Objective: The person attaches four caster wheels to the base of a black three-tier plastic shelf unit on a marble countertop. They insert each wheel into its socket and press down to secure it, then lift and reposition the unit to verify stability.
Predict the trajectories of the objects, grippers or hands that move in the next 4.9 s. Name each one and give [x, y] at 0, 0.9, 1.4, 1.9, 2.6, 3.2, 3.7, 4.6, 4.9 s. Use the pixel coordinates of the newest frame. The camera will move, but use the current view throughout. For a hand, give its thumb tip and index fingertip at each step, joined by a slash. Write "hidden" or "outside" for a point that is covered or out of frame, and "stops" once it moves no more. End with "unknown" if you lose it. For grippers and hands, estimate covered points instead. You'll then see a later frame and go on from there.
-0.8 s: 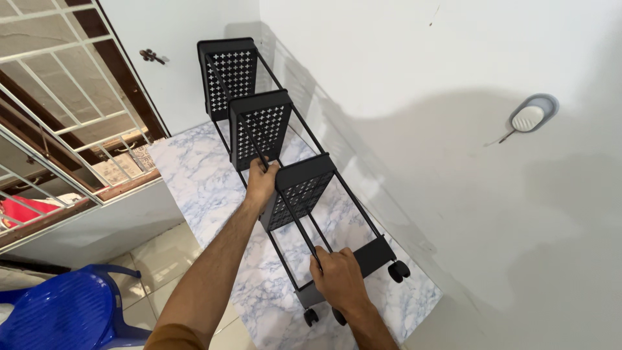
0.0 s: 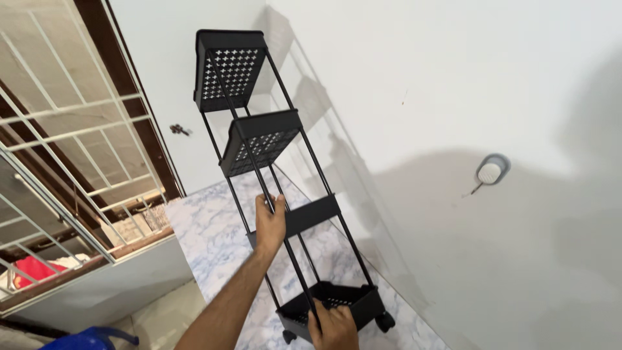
black tiered plastic shelf cart: [282, 185] [289, 176] [300, 176] [304, 178] [316, 184] [317, 192] [320, 194] [329, 202] [331, 198]
left hand: [281, 198]/[274, 201] [297, 211]/[294, 210] [305, 233]/[300, 228] [309, 252]/[306, 249] [319, 271]/[316, 262] [314, 281]/[315, 258] [316, 288]/[311, 264] [264, 133]/[261, 122] [267, 142]/[261, 131]
right hand: [311, 314]/[316, 301] [355, 265]/[364, 243] [344, 239]/[362, 215] [347, 250]/[361, 225] [353, 261]/[367, 235] [358, 257]/[369, 235] [361, 255]/[380, 232] [316, 271]/[350, 250] [333, 265]/[358, 249]

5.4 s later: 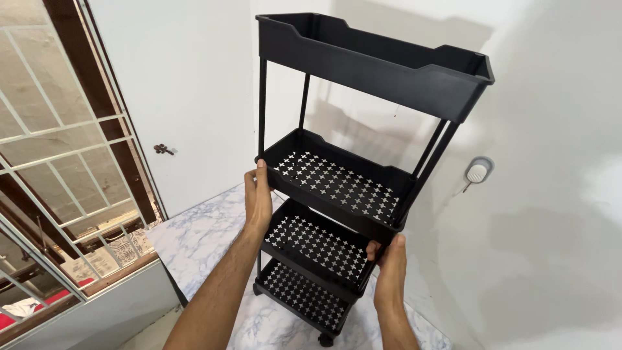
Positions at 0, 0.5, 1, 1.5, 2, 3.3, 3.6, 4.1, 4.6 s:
black tiered plastic shelf cart: [333, 199] [338, 205] [339, 206] [340, 212] [343, 215] [327, 203] [305, 206] [300, 237] [298, 256]
left hand: [259, 162]/[263, 171] [265, 166]/[265, 172] [263, 180]/[271, 181] [263, 241]/[269, 236] [266, 250]/[268, 247] [269, 265]/[261, 254] [262, 278]/[255, 272] [266, 300]/[253, 296] [265, 313]/[252, 308]
right hand: [402, 235]/[376, 240] [406, 221]/[388, 232] [417, 237]/[392, 247] [373, 286]/[388, 279] [370, 294]/[363, 297] [375, 305]/[373, 295] [379, 292]/[378, 280] [380, 295]/[379, 285] [373, 303]/[374, 292]

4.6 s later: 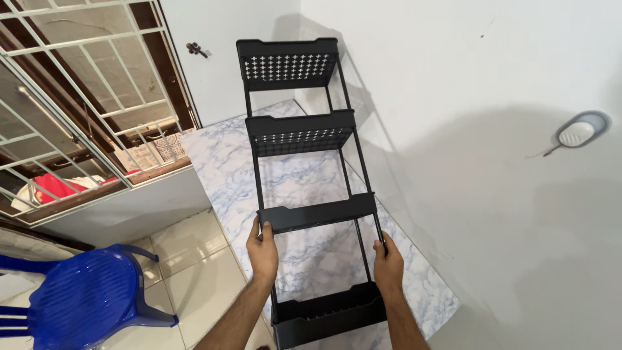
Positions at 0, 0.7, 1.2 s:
black tiered plastic shelf cart: [311, 180] [296, 195] [297, 197]

